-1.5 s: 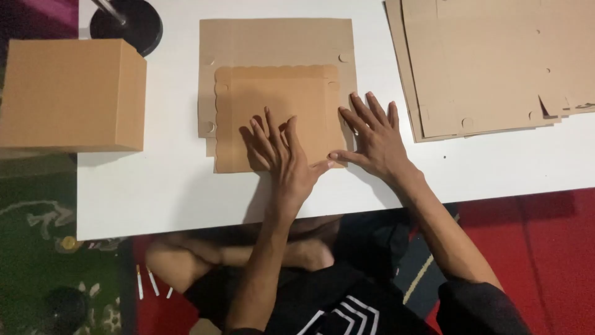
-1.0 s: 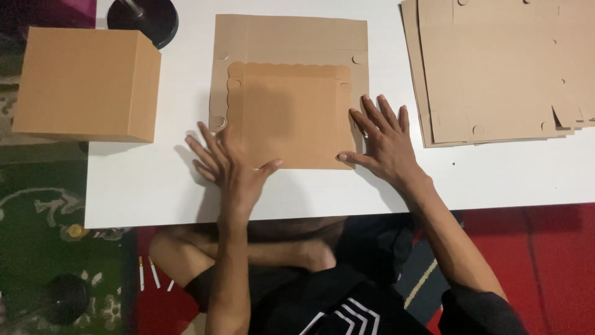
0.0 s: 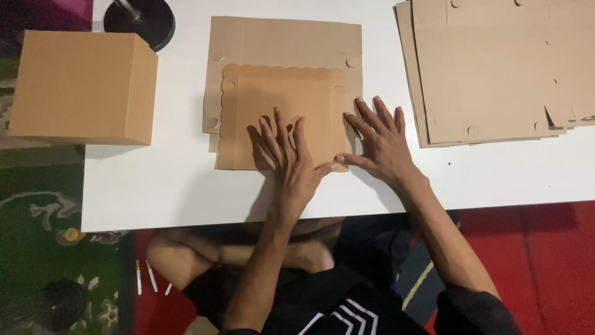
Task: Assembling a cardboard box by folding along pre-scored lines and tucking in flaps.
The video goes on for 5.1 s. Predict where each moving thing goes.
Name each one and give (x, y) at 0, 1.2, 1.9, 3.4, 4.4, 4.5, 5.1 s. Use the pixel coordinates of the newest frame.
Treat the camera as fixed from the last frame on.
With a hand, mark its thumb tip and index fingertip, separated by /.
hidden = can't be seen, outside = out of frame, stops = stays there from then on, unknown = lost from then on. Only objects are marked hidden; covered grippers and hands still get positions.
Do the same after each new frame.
left hand: (338, 169)/(302, 119) (333, 170)/(301, 123) (334, 167)/(300, 121) (321, 170)/(284, 124) (325, 167)/(288, 125) (334, 168)/(300, 123) (247, 166)/(196, 136)

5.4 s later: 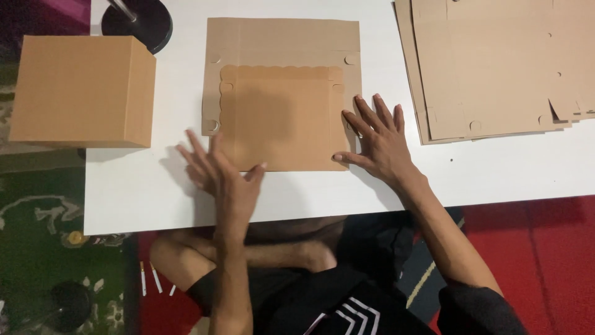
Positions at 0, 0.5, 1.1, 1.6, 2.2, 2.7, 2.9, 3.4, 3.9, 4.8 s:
left hand: (267, 168)/(222, 132) (323, 168)/(287, 124) (231, 172)/(181, 141) (333, 167)/(297, 119) (260, 170)/(214, 135) (270, 169)/(227, 133) (330, 167)/(296, 121) (295, 169)/(250, 127) (249, 166)/(205, 130) (265, 174)/(220, 133)

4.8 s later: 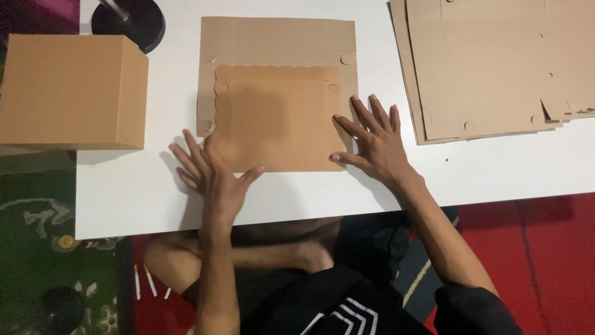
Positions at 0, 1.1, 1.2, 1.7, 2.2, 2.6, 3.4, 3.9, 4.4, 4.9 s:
left hand: (262, 175)/(216, 133) (325, 167)/(287, 121) (313, 170)/(272, 123) (237, 169)/(182, 139) (330, 169)/(295, 122) (287, 172)/(242, 132) (235, 172)/(188, 140) (330, 169)/(295, 122) (243, 170)/(194, 138) (243, 167)/(199, 134)

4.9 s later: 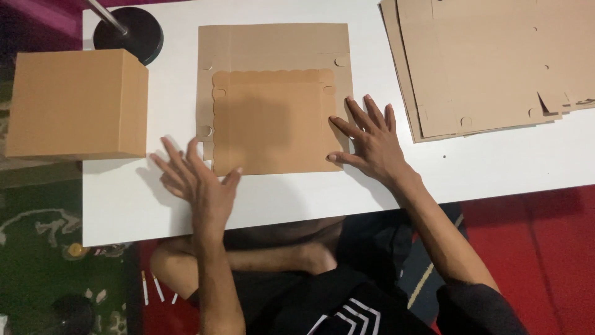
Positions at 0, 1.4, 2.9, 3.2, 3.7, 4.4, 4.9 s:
left hand: (242, 170)/(197, 139) (221, 170)/(168, 145) (233, 171)/(182, 145) (226, 170)/(178, 149) (323, 166)/(286, 126) (247, 166)/(200, 141) (274, 167)/(234, 138)

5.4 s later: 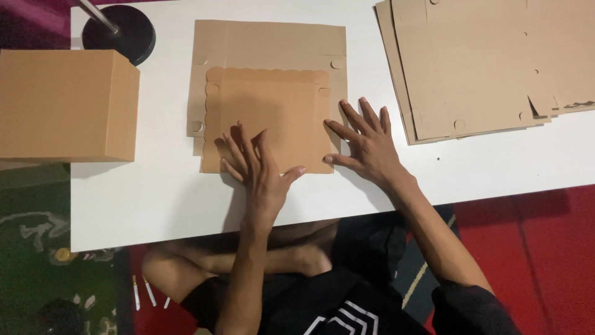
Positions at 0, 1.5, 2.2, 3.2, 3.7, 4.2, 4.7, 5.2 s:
left hand: (305, 173)/(268, 133) (297, 173)/(255, 131) (214, 169)/(164, 147) (246, 170)/(197, 140) (225, 165)/(175, 141) (303, 173)/(263, 131) (227, 166)/(177, 140) (292, 171)/(251, 134)

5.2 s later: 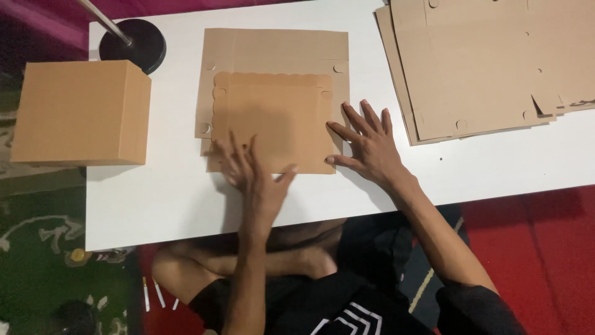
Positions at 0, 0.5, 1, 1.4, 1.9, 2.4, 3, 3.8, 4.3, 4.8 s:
left hand: (297, 173)/(257, 136) (294, 172)/(254, 133) (228, 168)/(185, 146) (314, 170)/(277, 131) (280, 171)/(236, 137) (225, 167)/(188, 145) (308, 172)/(267, 132) (234, 164)/(198, 144) (265, 164)/(223, 139) (243, 168)/(230, 152)
right hand: (325, 161)/(329, 126) (326, 160)/(329, 126) (325, 160)/(327, 125) (325, 160)/(329, 125) (325, 160)/(328, 126) (325, 160)/(328, 124) (325, 160)/(328, 125) (323, 160)/(326, 126) (322, 161)/(326, 127) (312, 168)/(323, 133)

